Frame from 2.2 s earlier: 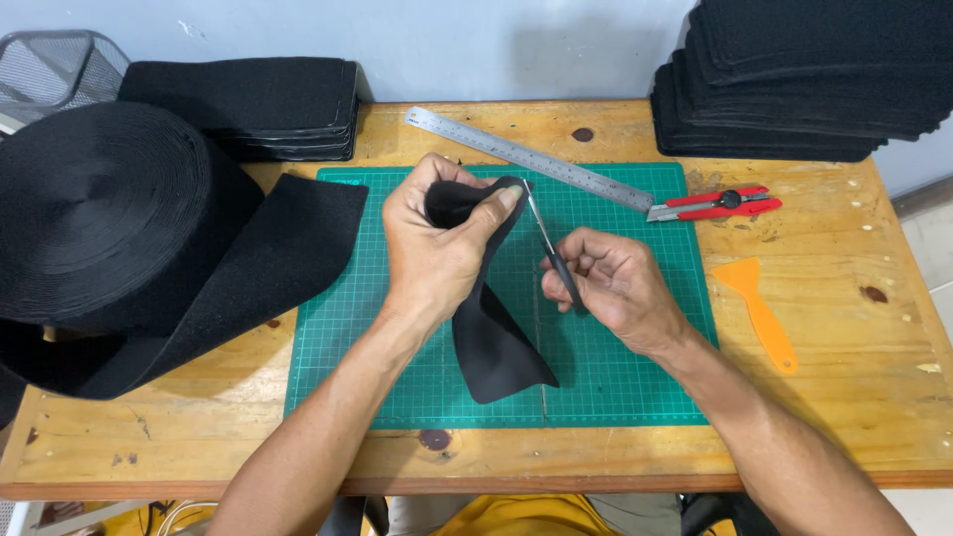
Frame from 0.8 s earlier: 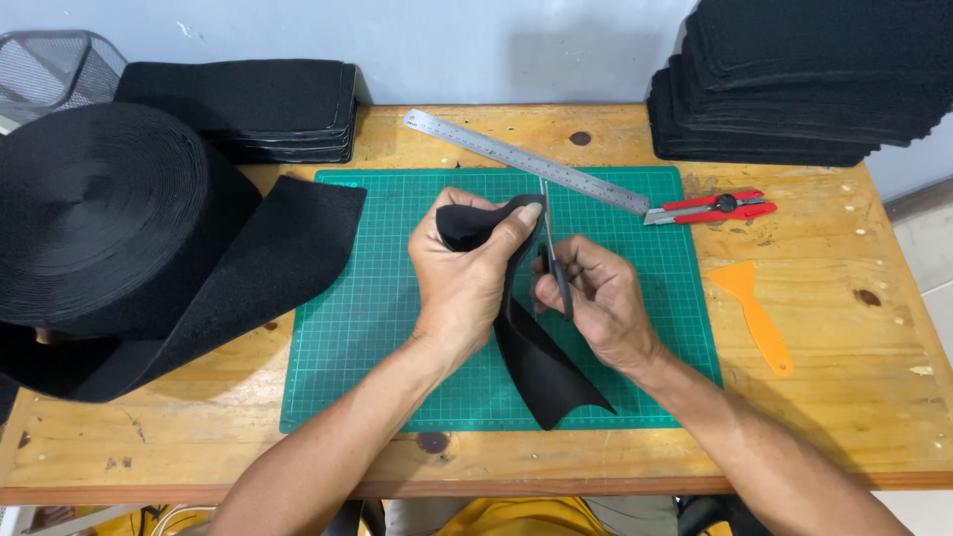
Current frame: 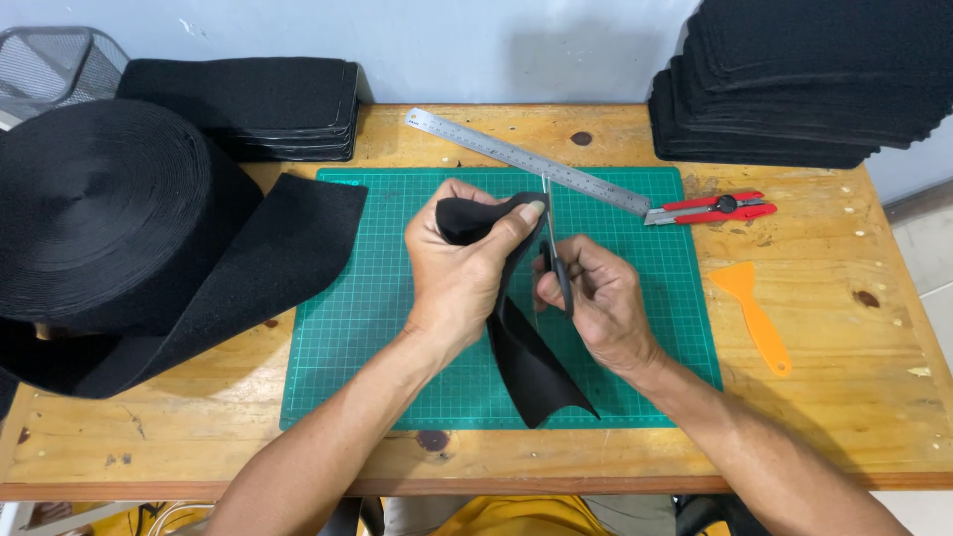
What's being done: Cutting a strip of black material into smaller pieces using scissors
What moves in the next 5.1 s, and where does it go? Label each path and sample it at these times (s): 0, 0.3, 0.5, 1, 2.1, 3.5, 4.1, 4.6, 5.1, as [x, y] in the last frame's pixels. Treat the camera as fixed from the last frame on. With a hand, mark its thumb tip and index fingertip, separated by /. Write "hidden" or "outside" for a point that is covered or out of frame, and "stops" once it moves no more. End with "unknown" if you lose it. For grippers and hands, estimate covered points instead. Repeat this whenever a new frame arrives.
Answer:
black fabric strip: [506, 313] [503, 316] [499, 314] [485, 313] [459, 311] [426, 311] stops
black-handled scissors: [554, 250] [560, 252] [558, 252] [557, 251] [550, 256] [540, 266] stops
left hand: [531, 210]/[500, 216] [536, 216]/[506, 220] [549, 215]/[517, 219] [537, 212]/[509, 209] [517, 221]/[496, 209] [505, 228]/[487, 215] stops
right hand: [534, 275]/[535, 269] [537, 276]/[537, 267] [539, 278]/[537, 269] [541, 279]/[539, 270] [537, 288]/[535, 277] [534, 297]/[539, 298] stops

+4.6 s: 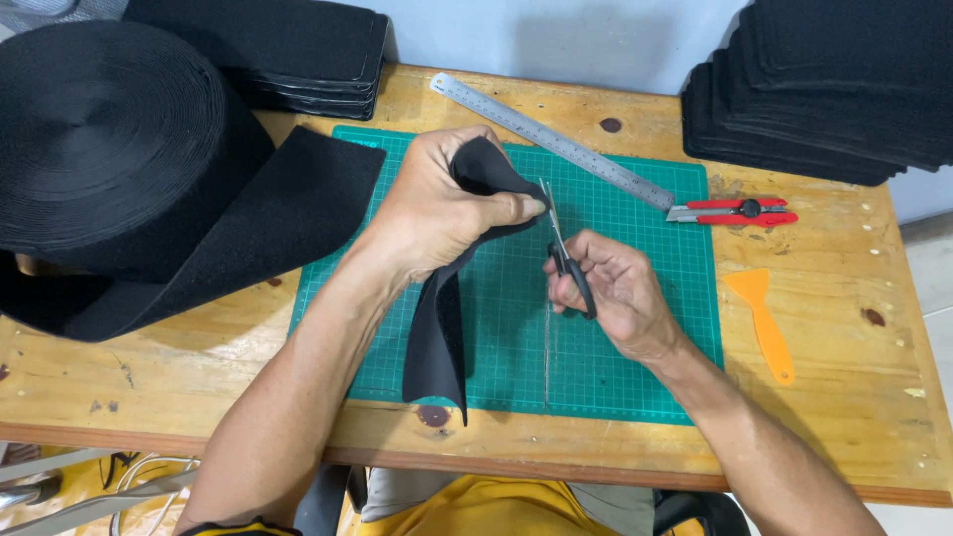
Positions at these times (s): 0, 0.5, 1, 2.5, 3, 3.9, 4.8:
black fabric strip: [445, 283] [442, 282] [440, 280] [437, 281] [440, 267] [484, 282] [477, 280]
black-handled scissors: [561, 249] [560, 249] [561, 250] [564, 256] [582, 240] stops
left hand: [533, 207]/[519, 192] [529, 205]/[514, 189] [525, 206]/[510, 190] [524, 213]/[512, 195] [528, 195]/[507, 181] [546, 190]/[514, 186] [539, 189]/[509, 186]
right hand: [553, 280]/[552, 279] [548, 284]/[554, 282] [548, 285]/[554, 283] [555, 289]/[557, 288] [571, 265]/[569, 269] [568, 264]/[566, 264] [558, 271]/[563, 271]

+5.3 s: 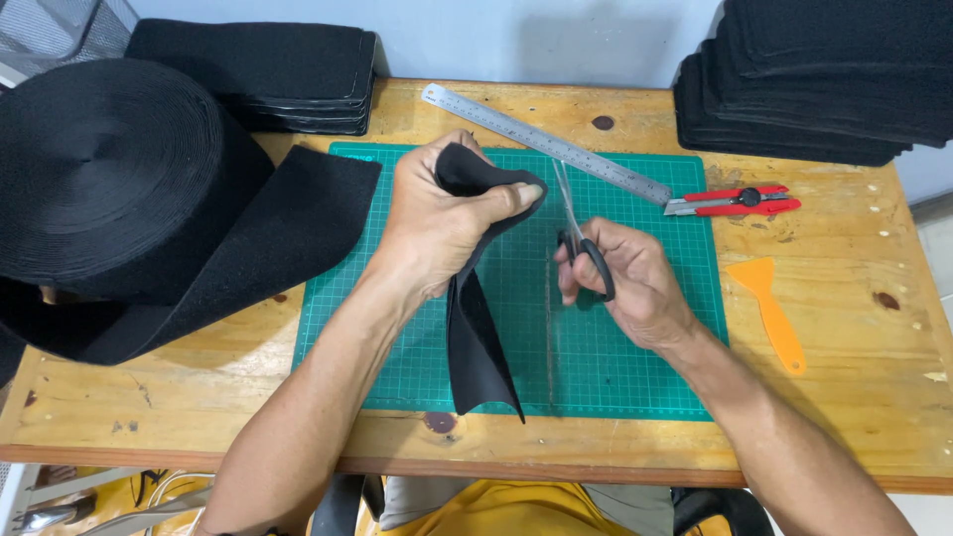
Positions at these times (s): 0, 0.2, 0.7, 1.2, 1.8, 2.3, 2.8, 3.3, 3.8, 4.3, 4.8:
right hand: [571, 257]/[568, 265] [564, 261]/[562, 264] [555, 268]/[554, 267] [556, 271]/[554, 269] [557, 270]/[559, 272] [560, 263]/[559, 266] [552, 272]/[553, 275] [554, 274]/[556, 273] [559, 280]/[559, 277] stops

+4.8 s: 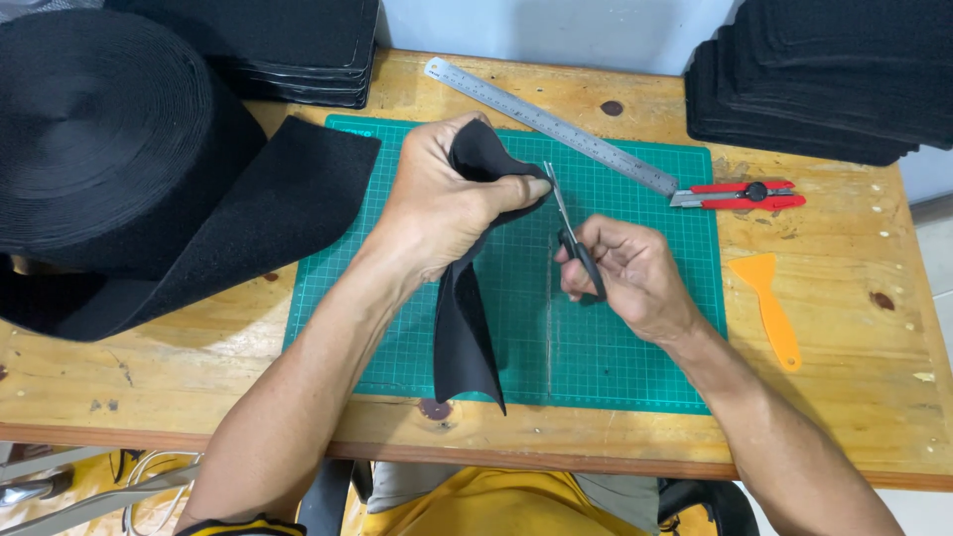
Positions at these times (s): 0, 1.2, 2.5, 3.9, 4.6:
black fabric strip: [457, 272] [512, 270] [503, 273] [471, 271] [462, 265]
black-handled scissors: [570, 235] [585, 218] [576, 220] [576, 232] [573, 232]
left hand: [535, 184]/[513, 177] [560, 169]/[518, 156] [551, 173]/[520, 169] [543, 188]/[519, 178] [539, 188]/[517, 175]
right hand: [558, 269]/[564, 269] [571, 249]/[565, 246] [557, 251]/[564, 257] [567, 262]/[568, 264] [566, 266]/[575, 267]

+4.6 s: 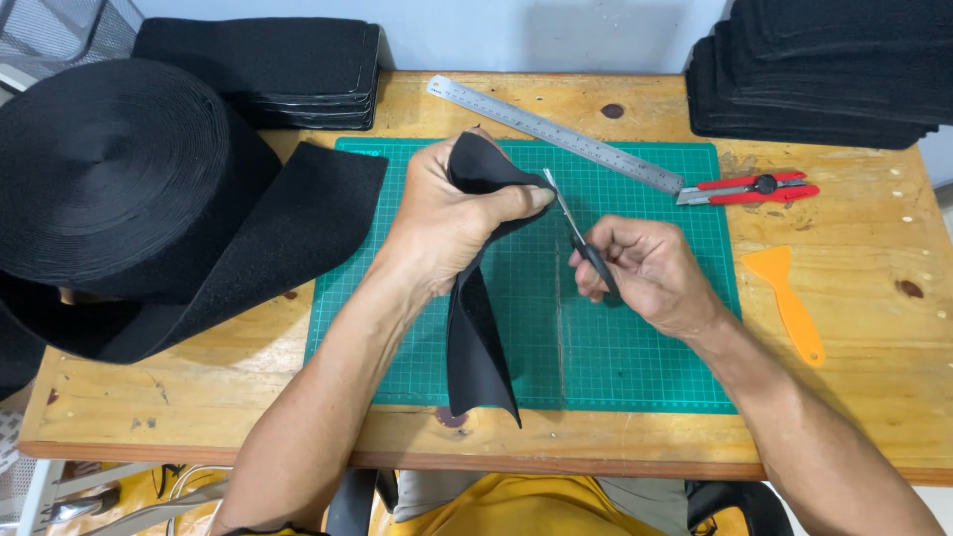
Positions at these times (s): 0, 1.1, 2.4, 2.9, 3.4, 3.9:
black fabric strip: [469, 277] [509, 259] [513, 319] [497, 197] [479, 149] [419, 103]
black-handled scissors: [578, 238] [622, 192] [622, 191] [660, 174] [624, 196] [612, 196]
left hand: [540, 198]/[517, 188] [525, 154]/[499, 150] [576, 267]/[580, 257] [604, 297]/[593, 268] [598, 214]/[571, 180] [556, 164]/[535, 167]
right hand: [573, 273]/[582, 273] [606, 212]/[609, 222] [597, 234]/[618, 187] [615, 201]/[654, 171] [593, 220]/[622, 185] [595, 220]/[596, 213]

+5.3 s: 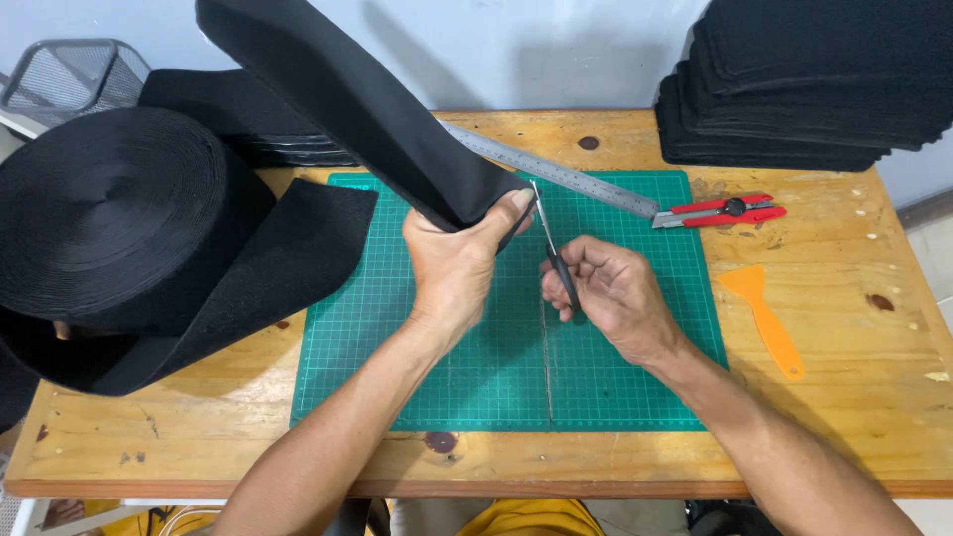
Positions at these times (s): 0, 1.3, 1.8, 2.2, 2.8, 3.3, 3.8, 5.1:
black fabric strip: [372, 119] [367, 129] [380, 149] [373, 152] [371, 156] [377, 155] [377, 152] [409, 133]
left hand: [528, 196]/[501, 185] [535, 200]/[509, 196] [535, 213]/[510, 209] [540, 214]/[518, 216] [539, 213]/[520, 227] [545, 217]/[525, 231] [547, 219]/[529, 229] [553, 217]/[542, 230]

